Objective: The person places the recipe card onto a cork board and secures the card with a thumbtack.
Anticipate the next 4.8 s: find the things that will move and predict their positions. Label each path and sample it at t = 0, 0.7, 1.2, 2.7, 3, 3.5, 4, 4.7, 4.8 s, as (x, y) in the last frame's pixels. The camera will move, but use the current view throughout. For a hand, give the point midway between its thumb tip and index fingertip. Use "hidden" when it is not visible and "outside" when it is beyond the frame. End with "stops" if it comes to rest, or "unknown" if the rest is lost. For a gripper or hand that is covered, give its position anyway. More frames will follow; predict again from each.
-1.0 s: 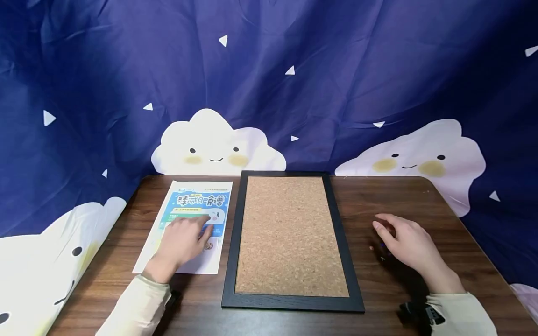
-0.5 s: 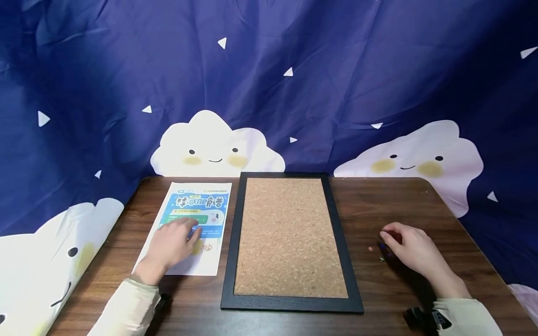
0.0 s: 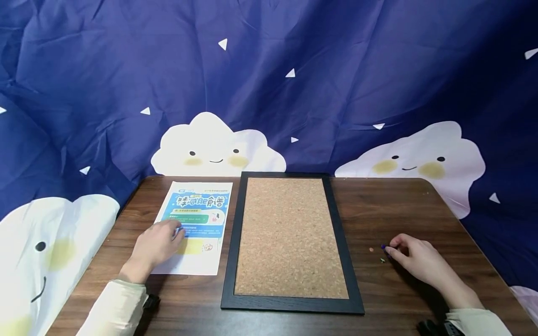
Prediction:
colorful recipe card: (190, 225) (191, 225) (191, 226) (190, 232) (192, 232) (189, 230) (185, 221) (215, 222) (219, 220)
purple thumbtack: hidden hidden hidden hidden (391, 248) (387, 245) (379, 246) hidden hidden
left hand: (189, 229) (168, 234) (167, 234) (158, 234) (157, 233) (154, 231) (152, 227) (184, 228) (189, 229)
right hand: (394, 249) (394, 257) (396, 256) (393, 252) (394, 252) (392, 248) (388, 243) (377, 230) (375, 229)

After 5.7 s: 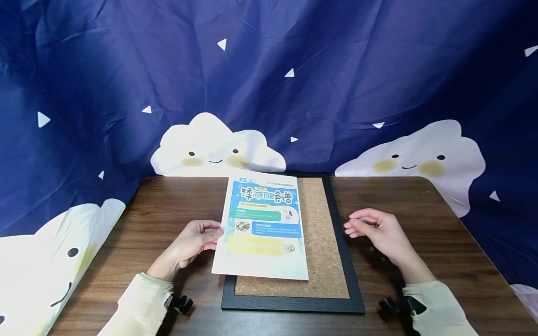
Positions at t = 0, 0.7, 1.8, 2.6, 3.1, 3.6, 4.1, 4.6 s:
colorful recipe card: (262, 222) (281, 226) (287, 228) stops
left hand: (231, 231) (250, 233) (259, 235) (257, 234) (254, 232) (257, 239) stops
right hand: (356, 219) (341, 215) (333, 214) (326, 214) (319, 214) (306, 209) (294, 204) (280, 197)

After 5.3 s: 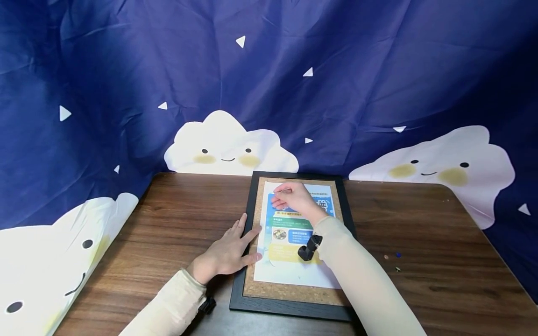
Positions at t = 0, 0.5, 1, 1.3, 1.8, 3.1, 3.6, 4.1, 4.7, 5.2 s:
right hand: (280, 193) (275, 188) (272, 184) (273, 184) (273, 184) (278, 185) (294, 193) (310, 203) (339, 218) (361, 227)

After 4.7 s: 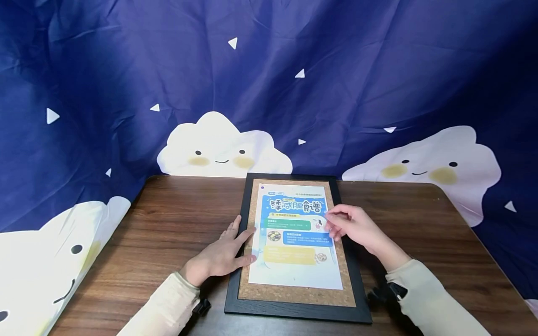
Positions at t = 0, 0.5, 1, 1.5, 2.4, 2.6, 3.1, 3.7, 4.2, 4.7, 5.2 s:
pinkish-brown thumbtack: (379, 256) (379, 256) (379, 256) (379, 256) (379, 254) (378, 248) (369, 248) (358, 236) (349, 223) (337, 209) (329, 198)
right hand: (332, 217) (355, 226) (376, 235) (389, 248) (385, 254) (385, 249) (377, 245) (364, 236) (356, 224) (345, 210) (335, 200)

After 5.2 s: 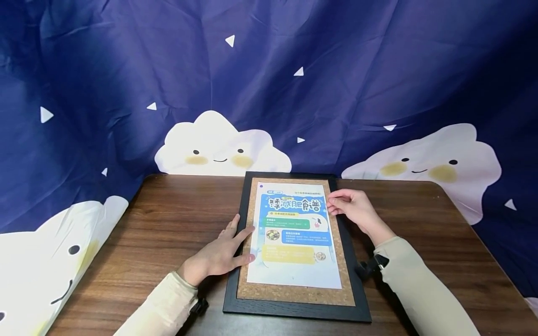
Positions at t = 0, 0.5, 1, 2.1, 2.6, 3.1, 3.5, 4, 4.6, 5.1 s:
pinkish-brown thumbtack: (328, 197) (323, 190) stops
right hand: (335, 198) (330, 192) (326, 186) (323, 188) (325, 189) (324, 189) (325, 191) (326, 190) (334, 188) (350, 201)

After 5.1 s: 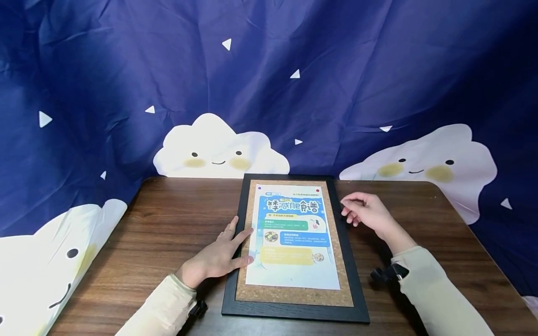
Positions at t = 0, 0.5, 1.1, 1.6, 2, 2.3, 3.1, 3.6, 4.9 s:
blue thumbtack: hidden hidden hidden (388, 252) (384, 251) (374, 245) (324, 247) (297, 255) (251, 276)
right hand: (348, 201) (367, 217) (391, 247) (394, 254) (390, 250) (381, 245) (331, 249) (304, 258) (258, 277)

